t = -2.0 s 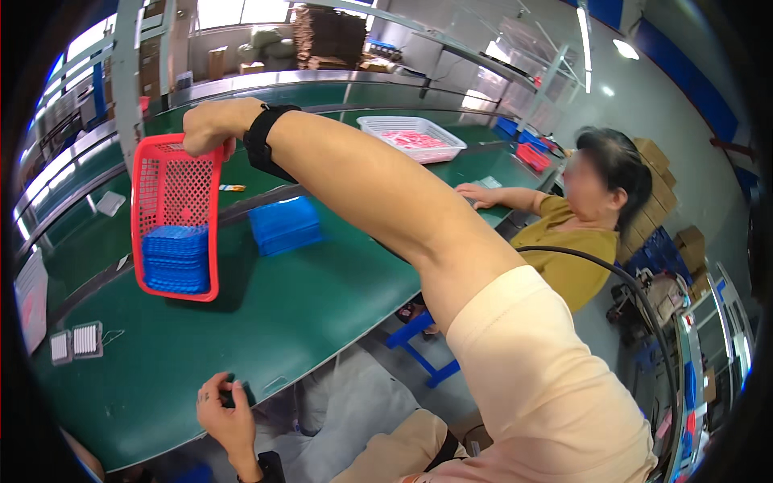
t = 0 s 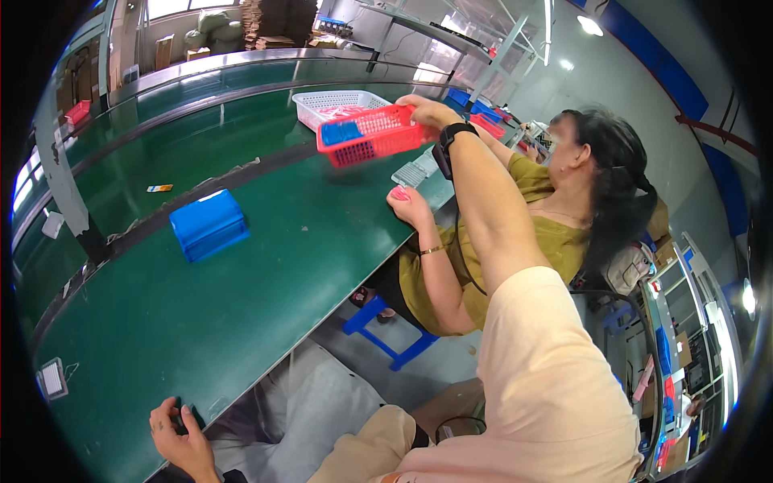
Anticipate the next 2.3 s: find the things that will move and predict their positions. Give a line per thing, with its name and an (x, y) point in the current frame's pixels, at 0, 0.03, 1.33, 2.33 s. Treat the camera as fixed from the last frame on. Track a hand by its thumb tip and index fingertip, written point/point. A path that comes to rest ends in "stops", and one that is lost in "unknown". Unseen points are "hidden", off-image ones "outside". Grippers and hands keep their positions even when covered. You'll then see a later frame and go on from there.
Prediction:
red plastic basket with blue trays: (372, 135) (376, 130) (431, 143) hidden
left hand: (180, 411)/(171, 402) (180, 411)/(171, 402) (93, 403)/(72, 368) (208, 364)/(184, 321)
right hand: (413, 122)/(396, 108) (416, 119)/(400, 105) (238, 390)/(231, 341) (229, 235)/(216, 196)

